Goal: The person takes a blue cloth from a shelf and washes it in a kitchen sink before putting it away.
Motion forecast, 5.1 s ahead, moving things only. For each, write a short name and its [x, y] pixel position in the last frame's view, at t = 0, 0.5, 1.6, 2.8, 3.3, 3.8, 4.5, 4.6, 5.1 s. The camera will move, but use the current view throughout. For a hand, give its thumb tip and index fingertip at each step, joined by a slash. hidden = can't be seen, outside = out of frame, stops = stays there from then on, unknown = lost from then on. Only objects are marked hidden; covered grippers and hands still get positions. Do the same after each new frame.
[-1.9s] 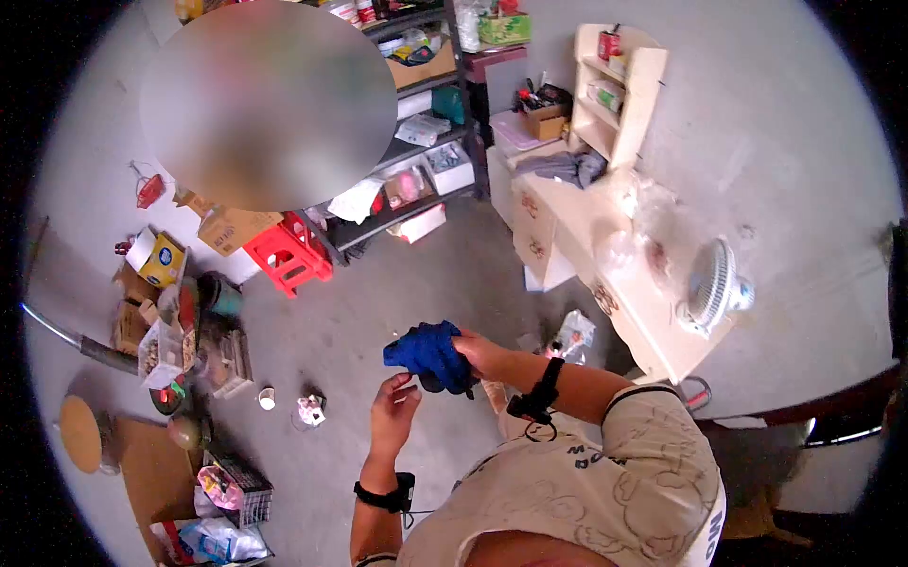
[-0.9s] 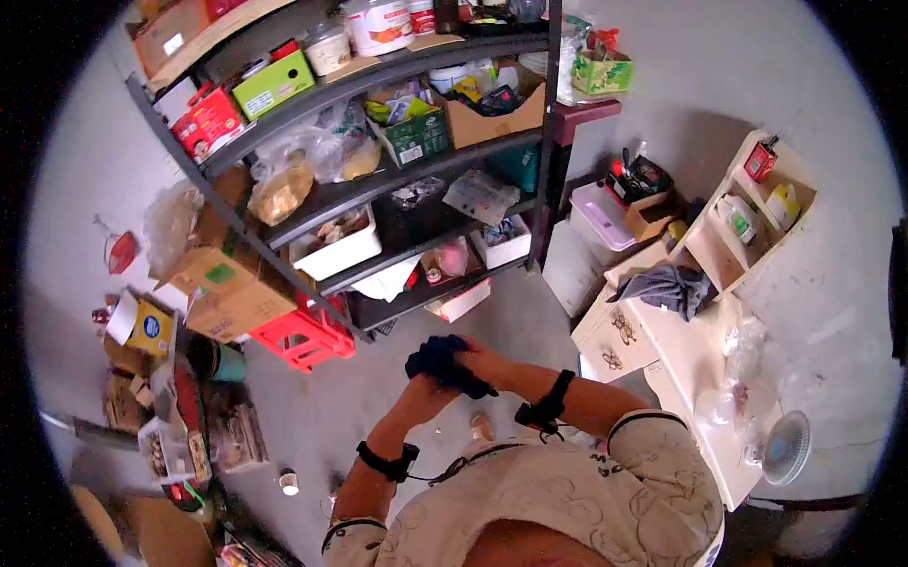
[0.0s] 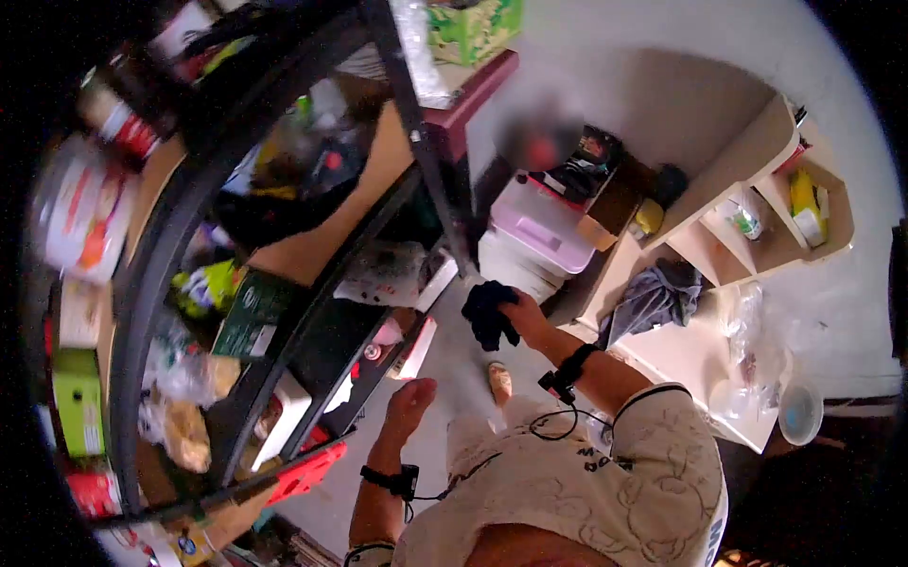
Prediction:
blue cloth: [490, 312] [575, 256] [541, 241] [543, 228] [550, 233] [565, 241] [537, 245] [546, 249] [565, 253]
left hand: [430, 388]/[431, 380] [496, 238]/[486, 226] [498, 213]/[493, 207] [500, 215]/[500, 215] stops
right hand: [497, 302]/[490, 291] [569, 266]/[581, 253] [552, 254]/[552, 242] [533, 249]/[531, 233] [523, 246]/[528, 214] [562, 261]/[559, 241] [549, 256]/[549, 240] [556, 260]/[557, 245] [565, 270]/[581, 248]

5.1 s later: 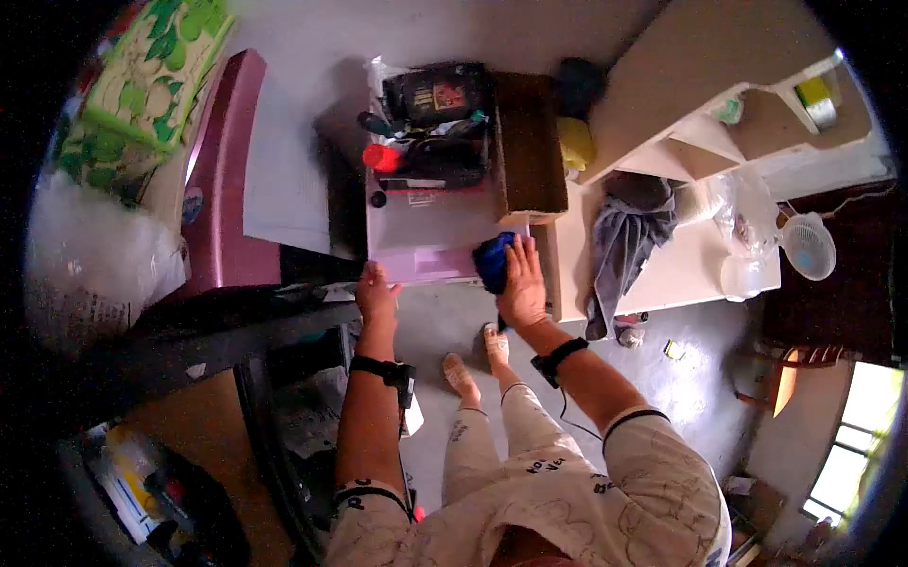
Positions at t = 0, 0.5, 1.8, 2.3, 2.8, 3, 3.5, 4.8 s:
blue cloth: [494, 259] [477, 287] [477, 342] [457, 388] [439, 488] [448, 479] outside outside
gray towel: [630, 231] [630, 231] [612, 250] [656, 219] [657, 214] [668, 226] stops
left hand: [378, 261]/[378, 258] [373, 260]/[378, 259] [445, 325]/[465, 315] [423, 369]/[440, 345] [391, 487]/[426, 444] [411, 483]/[441, 449] outside/[420, 556] outside
right hand: [507, 278]/[510, 241] [500, 281]/[504, 242] [612, 285]/[603, 268] [662, 248]/[658, 235] [637, 252]/[639, 240] [581, 314]/[570, 290] outside/[387, 540] [395, 541]/[382, 525]

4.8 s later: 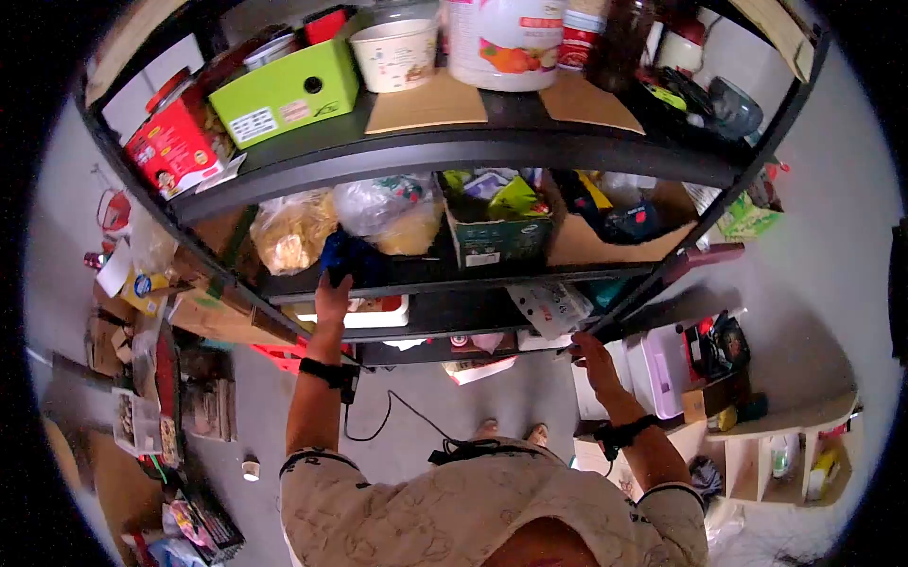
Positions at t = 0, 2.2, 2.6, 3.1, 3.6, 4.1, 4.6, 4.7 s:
open brown cardboard box: [717, 397] [702, 405] [705, 425] [689, 544] [718, 564] outside [710, 563] [710, 563]
tray with black pouch and red-capped bottle: [717, 344] [709, 349] [727, 349] [704, 432] [689, 496] [702, 495] [708, 488] [708, 488]
left hand: [349, 275]/[336, 265] [683, 346]/[684, 345] [701, 337]/[700, 340] [682, 415]/[683, 413] [677, 467]/[671, 472] [685, 472]/[684, 473] [677, 406]/[677, 403] [676, 373]/[678, 368]
right hand: [588, 338]/[575, 332] [683, 422]/[681, 422] [686, 463]/[685, 461] [678, 563]/[673, 557] [707, 563]/[703, 559] [701, 564]/outside [728, 548]/[724, 553] [745, 514]/[744, 515]

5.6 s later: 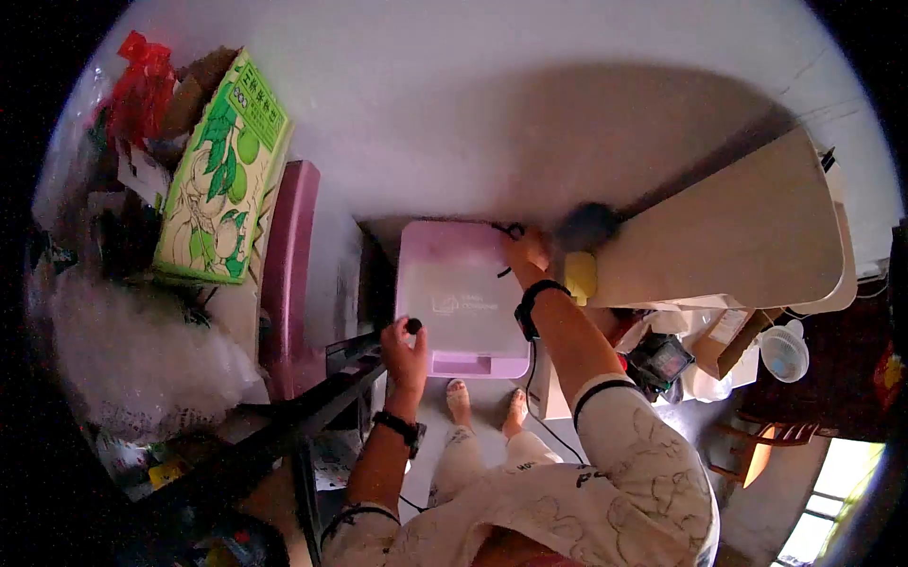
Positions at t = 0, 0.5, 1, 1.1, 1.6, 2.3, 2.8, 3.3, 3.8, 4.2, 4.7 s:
small black cap: [413, 326] [402, 349] [405, 356] [405, 360] [417, 361] [481, 357] [510, 365] hidden hidden hidden hidden
black cord: [512, 234] [505, 236] [502, 240] [499, 241] [486, 269] [491, 350] [514, 364] [497, 363] [532, 392] [575, 395] hidden
left hand: [421, 327]/[406, 317] [413, 352]/[396, 340] [415, 358]/[398, 347] [415, 361]/[399, 349] [423, 360]/[419, 352] [449, 334]/[484, 335] [475, 345]/[510, 340] [476, 361]/[511, 358] [501, 367]/[524, 375] [531, 374]/[544, 384] [458, 368]/[471, 372]
right hand: [506, 232]/[530, 225] [489, 230]/[520, 221] [497, 229]/[515, 223] [496, 230]/[513, 224] [480, 255]/[486, 251] [485, 339]/[486, 325] [515, 336]/[519, 329] [488, 367]/[498, 349] [526, 389]/[526, 383] [568, 394]/[566, 382] [688, 434]/[688, 423]

